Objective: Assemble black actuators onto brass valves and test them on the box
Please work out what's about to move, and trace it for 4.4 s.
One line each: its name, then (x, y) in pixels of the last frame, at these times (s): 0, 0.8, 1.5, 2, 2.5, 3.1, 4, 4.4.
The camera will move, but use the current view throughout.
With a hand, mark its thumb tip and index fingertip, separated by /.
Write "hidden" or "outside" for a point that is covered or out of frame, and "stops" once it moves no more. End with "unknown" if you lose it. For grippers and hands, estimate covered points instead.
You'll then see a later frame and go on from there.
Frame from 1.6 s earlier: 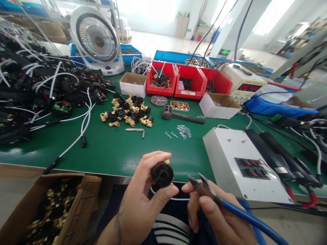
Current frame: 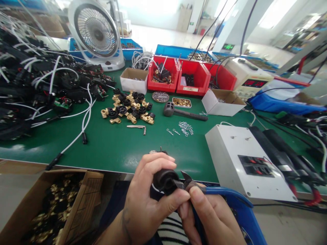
brass valve with black collar: (166, 180) (165, 184) (161, 184) (160, 183) (161, 168) (162, 174) (177, 193) (194, 197)
blue-handled cutting pliers: (197, 189) (198, 188) (194, 186) (190, 185) (197, 182) (193, 185) (184, 163) (184, 163)
black actuator with white cable: (162, 152) (162, 152) (162, 152) (162, 152) (162, 152) (162, 152) (162, 152) (167, 159)
left hand: (188, 188)/(175, 167) (186, 188)/(176, 171) (183, 183)/(174, 175) (181, 178)/(173, 179) (183, 191)/(170, 156) (183, 182)/(170, 161) (162, 166)/(181, 182) (173, 162)/(168, 149)
right hand: (188, 182)/(185, 231) (184, 179)/(193, 231) (182, 174)/(184, 224) (181, 171)/(177, 214) (186, 170)/(183, 207) (180, 177)/(181, 223) (170, 205)/(173, 180) (205, 209)/(189, 177)

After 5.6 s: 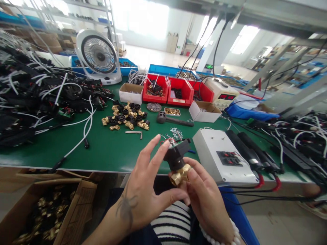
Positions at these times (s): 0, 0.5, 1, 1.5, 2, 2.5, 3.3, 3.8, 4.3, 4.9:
brass valve with black collar: (179, 173) (178, 174) (196, 196) (165, 163) (158, 162) (156, 162) (165, 174) (168, 182) (161, 176) (156, 165)
blue-handled cutting pliers: (191, 152) (191, 152) (191, 152) (191, 152) (191, 152) (191, 152) (191, 152) hidden hidden (179, 155)
black actuator with white cable: (176, 152) (174, 151) (188, 164) (158, 150) (152, 150) (151, 151) (159, 156) (162, 159) (155, 160) (153, 153)
small metal retaining clip: (169, 135) (169, 135) (169, 135) (169, 135) hidden hidden (167, 158) (162, 166) (157, 165) (155, 156)
left hand: (182, 185)/(167, 140) (179, 179)/(164, 142) (194, 198)/(176, 156) (166, 167)/(155, 146) (158, 166)/(148, 147) (157, 166)/(147, 147) (164, 176)/(153, 147) (169, 184)/(158, 149) (162, 179)/(156, 150) (158, 167)/(152, 146)
right hand: (187, 167)/(178, 161) (181, 170)/(179, 163) (228, 159)/(192, 143) (178, 131)/(176, 128) (156, 136)/(159, 133) (164, 135)/(165, 132) (171, 154)/(168, 152) (169, 159)/(162, 160) (162, 157)/(157, 162) (177, 162)/(179, 148)

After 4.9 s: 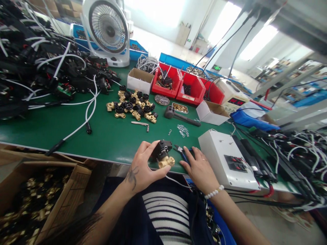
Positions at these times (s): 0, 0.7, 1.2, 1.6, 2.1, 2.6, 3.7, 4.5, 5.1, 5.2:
brass valve with black collar: (166, 161) (165, 162) (166, 164) (167, 166) (168, 166) (169, 166) (171, 169) (167, 158) stops
blue-handled cutting pliers: (184, 153) (242, 131) (218, 143) (184, 157) (204, 149) (208, 155) hidden (185, 156) stops
black actuator with white cable: (162, 149) (162, 149) (163, 150) (163, 153) (165, 152) (166, 152) (166, 155) (164, 146) stops
dark grey mallet: (176, 116) (176, 116) (176, 116) (176, 116) (176, 116) (176, 116) (176, 116) (181, 99) (261, 119) (259, 121)
left hand: (167, 164)/(162, 142) (167, 166)/(162, 142) (168, 169)/(164, 144) (169, 171)/(165, 145) (169, 170)/(166, 145) (170, 171)/(167, 146) (172, 173)/(171, 148) (169, 163)/(165, 139) stops
right hand: (182, 160)/(185, 147) (215, 147)/(214, 135) (202, 152)/(197, 145) (196, 155)/(192, 151) (199, 152)/(196, 147) (197, 155)/(193, 151) (174, 158)/(174, 166) (188, 111)/(190, 115) (239, 148)/(226, 162) (235, 150)/(225, 164)

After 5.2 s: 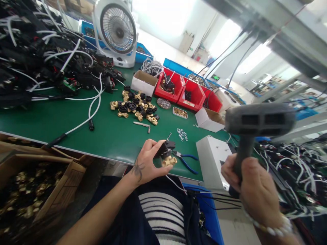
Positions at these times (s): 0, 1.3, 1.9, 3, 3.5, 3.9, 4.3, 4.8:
dark grey mallet: (254, 131) (202, 136) (172, 140) (209, 148) (244, 142) (187, 156) (187, 156) (209, 144)
left hand: (170, 165)/(167, 142) (171, 165)/(168, 143) (172, 167)/(167, 156) stops
right hand: (232, 156)/(222, 169) (188, 164)/(190, 163) (173, 168)/(169, 154) (215, 164)/(218, 181) (228, 160)/(222, 176) (207, 167)/(214, 181) (203, 169)/(213, 183) (191, 168)/(194, 171)

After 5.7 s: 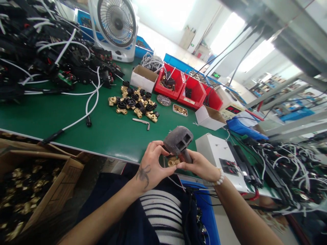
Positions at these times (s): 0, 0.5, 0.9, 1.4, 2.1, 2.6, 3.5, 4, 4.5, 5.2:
black actuator with white cable: (166, 150) (170, 147) (170, 147) (171, 146) (171, 146) (168, 147) (171, 148) stops
dark grey mallet: (181, 144) (192, 153) (190, 154) (232, 145) (224, 144) (186, 146) (175, 147) (196, 159) (214, 155) (217, 145)
right hand: (175, 165)/(178, 161) (205, 166)/(205, 173) (205, 165)/(214, 179) (215, 160)/(217, 174) (207, 160)/(212, 171) (185, 167)/(183, 152) (175, 166)/(169, 149) (208, 168)/(206, 178) (217, 161)/(214, 181) (217, 151)/(216, 168)

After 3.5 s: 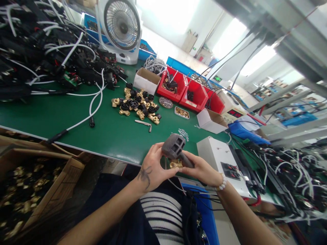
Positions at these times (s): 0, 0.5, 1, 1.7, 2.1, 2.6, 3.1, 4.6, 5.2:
blue-handled cutting pliers: (188, 161) (188, 161) (188, 161) (188, 161) (188, 161) hidden hidden (193, 163) (197, 161)
dark grey mallet: (177, 150) (197, 162) (216, 159) (219, 149) (175, 118) stops
left hand: (176, 166)/(172, 152) (177, 168)/(174, 161) (177, 168)/(174, 161) (177, 167)/(172, 159) (175, 165)/(172, 156) (175, 167)/(170, 156) (176, 167)/(171, 158) (177, 168)/(172, 160) (176, 169)/(172, 161)
right hand: (176, 169)/(171, 151) (210, 172)/(207, 182) (218, 165)/(216, 185) (219, 155)/(217, 172) (180, 120)/(181, 119) (179, 174)/(173, 149) (180, 166)/(172, 157) (201, 166)/(195, 163) (202, 164)/(197, 162)

